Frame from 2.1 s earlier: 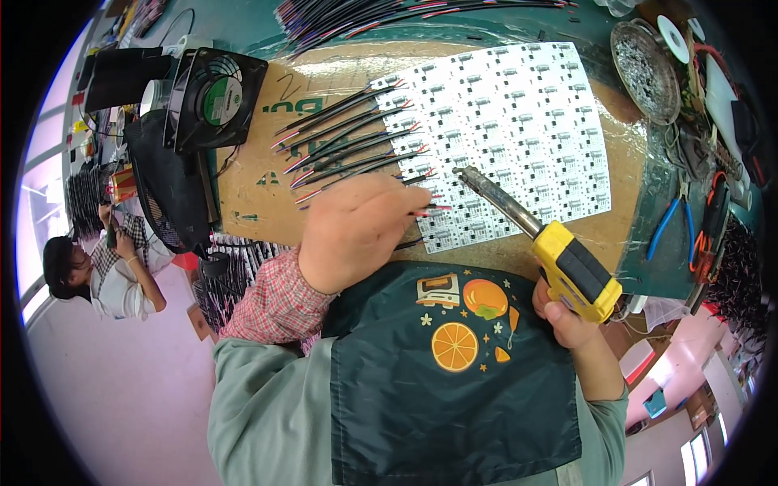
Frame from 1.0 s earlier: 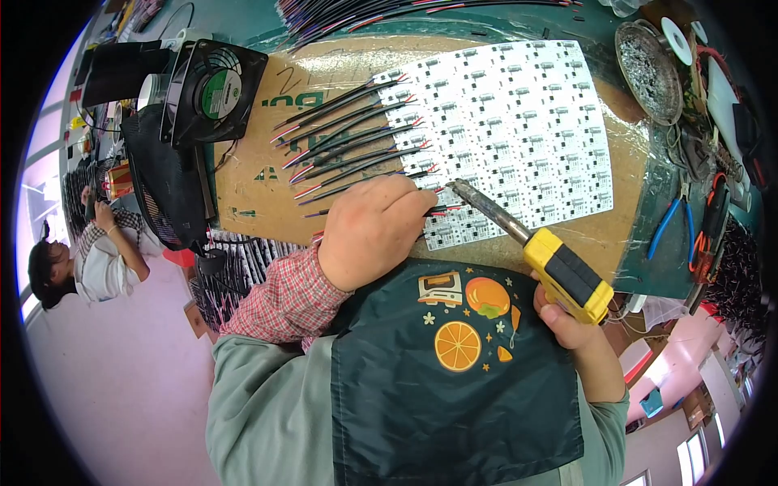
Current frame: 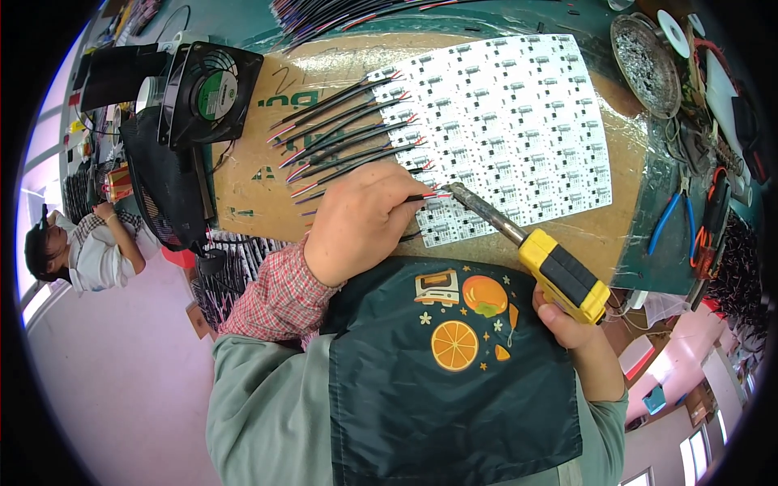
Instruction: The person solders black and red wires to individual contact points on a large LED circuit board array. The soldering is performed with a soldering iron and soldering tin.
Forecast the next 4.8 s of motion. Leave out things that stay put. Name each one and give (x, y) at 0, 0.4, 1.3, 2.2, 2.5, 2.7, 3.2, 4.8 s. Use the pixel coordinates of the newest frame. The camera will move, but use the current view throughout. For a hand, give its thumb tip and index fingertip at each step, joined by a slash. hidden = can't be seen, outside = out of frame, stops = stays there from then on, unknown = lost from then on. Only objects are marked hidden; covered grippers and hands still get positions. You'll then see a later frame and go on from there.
yellow soldering gun: (546, 256) (549, 257) (554, 258) (557, 264) (550, 268) (547, 268) (544, 267) (547, 275)
black wire with red tips: (415, 198) (413, 192) (412, 193) (366, 197) stops
black wire with red tips: hidden hidden hidden (436, 216) (433, 213) (433, 212) (433, 211) (411, 214)
left hand: (417, 204)/(421, 192) (417, 201)/(418, 188) (419, 202)/(419, 189) (416, 234)/(425, 219) (417, 230)/(422, 217) (417, 229)/(421, 217) (417, 229)/(421, 220) (420, 222)/(418, 213)
right hand: (534, 312)/(540, 299) (537, 313)/(541, 301) (537, 318)/(540, 294) (543, 321)/(544, 298) (539, 321)/(544, 305) (538, 321)/(542, 306) (538, 322)/(538, 293) (540, 326)/(544, 314)

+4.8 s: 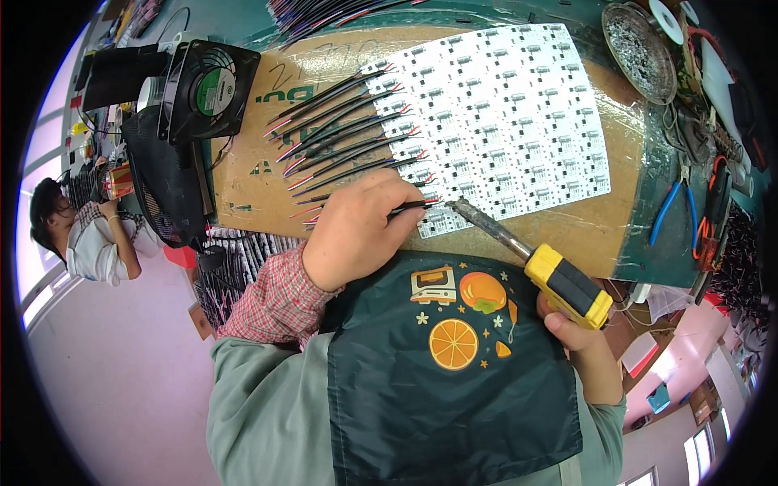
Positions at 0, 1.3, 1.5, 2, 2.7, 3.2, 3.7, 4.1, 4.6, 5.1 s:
yellow soldering gun: (548, 267) (560, 271) (556, 276) (550, 279) (551, 279) (548, 280) (552, 284) (550, 286) (563, 279) (616, 218)
black wire with red tips: hidden (425, 220) (439, 221) (443, 219) (442, 220) (443, 223) (443, 224) (443, 225) (442, 224) (377, 235)
left hand: (417, 214)/(415, 204) (417, 230)/(422, 211) (424, 241)/(429, 234) (427, 235)/(428, 231) (427, 235)/(427, 231) (430, 234)/(429, 229) (430, 234)/(428, 229) (432, 233)/(430, 229) (430, 234)/(431, 228) (393, 252)/(394, 235)
right hand: (542, 320)/(546, 308) (550, 324)/(552, 311) (549, 327)/(548, 307) (544, 329)/(543, 291) (546, 331)/(542, 291) (542, 331)/(545, 295) (546, 336)/(544, 296) (543, 334)/(545, 299) (549, 333)/(551, 314) (594, 282)/(582, 217)

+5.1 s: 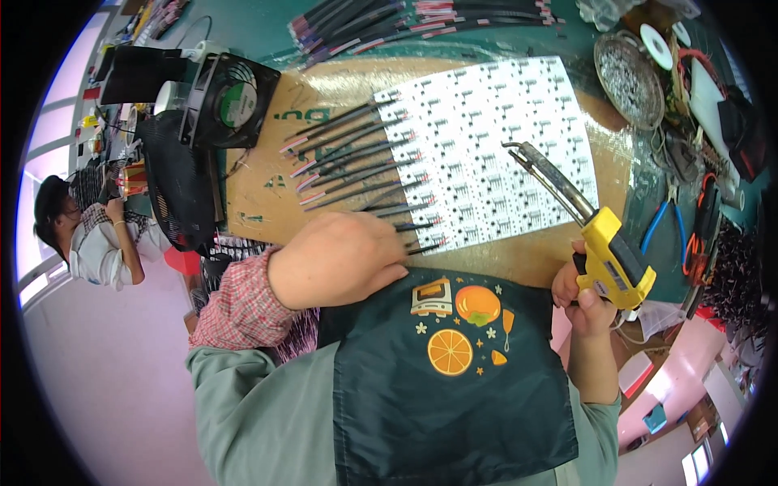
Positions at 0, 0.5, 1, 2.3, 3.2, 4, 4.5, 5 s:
yellow soldering gun: (603, 237) (607, 206) (604, 209) (604, 205) (602, 202) stops
bundle of black wires with purple tips: hidden hidden hidden hidden outside outside (304, 29) (370, 66)
left hand: (395, 267)/(397, 251) (421, 27)/(416, 15) (346, 5)/outside (332, 36)/(333, 32) (364, 19)/(353, 8) outside (312, 4)/(324, 1) (377, 68)/(384, 48)
right hand: (582, 296)/(571, 237) (585, 261)/(576, 211) (582, 263)/(574, 213) (580, 262)/(573, 210) (580, 258)/(573, 209) stops

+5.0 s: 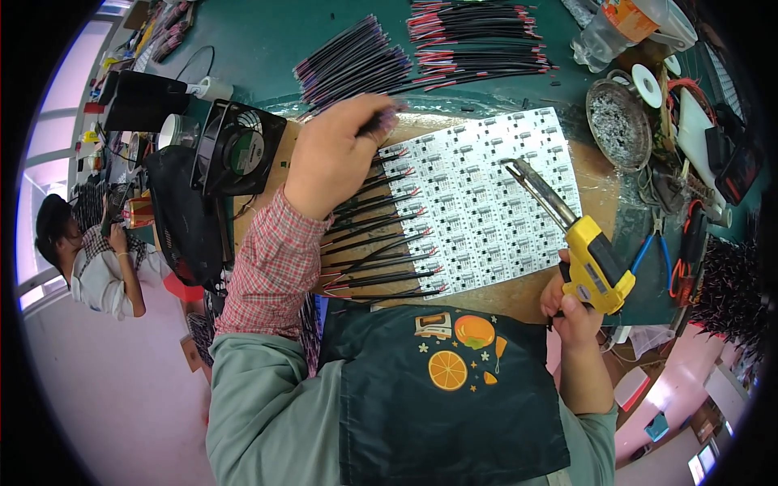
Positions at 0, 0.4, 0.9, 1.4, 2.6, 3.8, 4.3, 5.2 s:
yellow soldering gun: (586, 241) (536, 203) (516, 197) (514, 197) (520, 205) hidden (700, 321) (550, 236)
bundle of black wires with purple tips: (377, 122) (397, 166) (399, 180) (402, 179) (400, 183) (395, 171) (385, 155) (406, 192)
left hand: (384, 125)/(390, 104) (374, 164)/(398, 146) (377, 174)/(401, 153) (380, 173)/(402, 153) (378, 172)/(401, 156) (379, 161)/(399, 139) (379, 159)/(385, 136) (383, 190)/(404, 171)
right hand: (564, 297)/(560, 248) (522, 270)/(525, 221) (508, 259)/(508, 217) (508, 261)/(505, 229) (511, 264)/(509, 233) (719, 367)/(730, 329) unknown

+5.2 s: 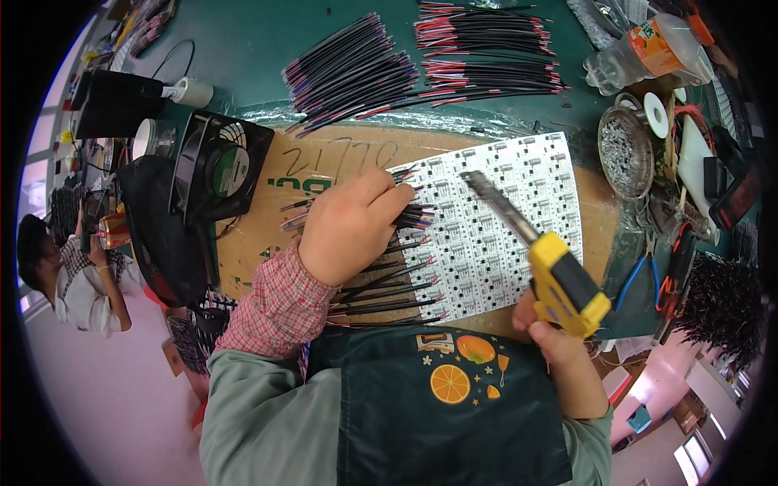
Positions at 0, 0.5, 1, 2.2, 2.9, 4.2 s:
yellow soldering gun: (552, 262) (522, 261) (526, 260) (527, 259) (648, 278) hidden
right hand: (529, 329)/(531, 301) (508, 319)/(506, 279) (508, 318)/(507, 283) (513, 318)/(510, 276) (604, 324)/(626, 260) unknown

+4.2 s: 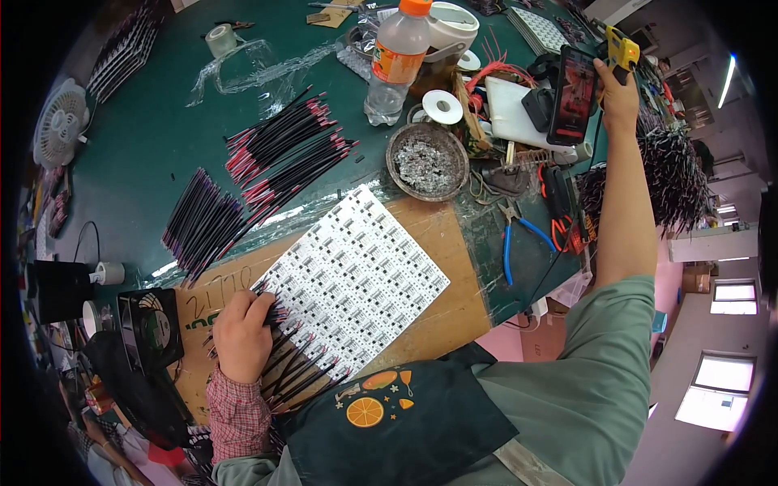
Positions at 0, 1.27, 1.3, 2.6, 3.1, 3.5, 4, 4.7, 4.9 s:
yellow soldering gun: (621, 51) (407, 305) (405, 306) (408, 316) stops
bundle of black wires with purple tips: hidden (287, 320) (288, 319) (298, 333) (300, 335) (299, 333) (299, 334) (290, 338) (250, 399)
right hand: (595, 61)/(605, 69) (414, 358)/(416, 347) (412, 361)/(413, 350) (411, 366)/(409, 353) (411, 362)/(402, 344) (416, 366)/(404, 351) (414, 364)/(403, 348) (411, 359)/(409, 352) unknown

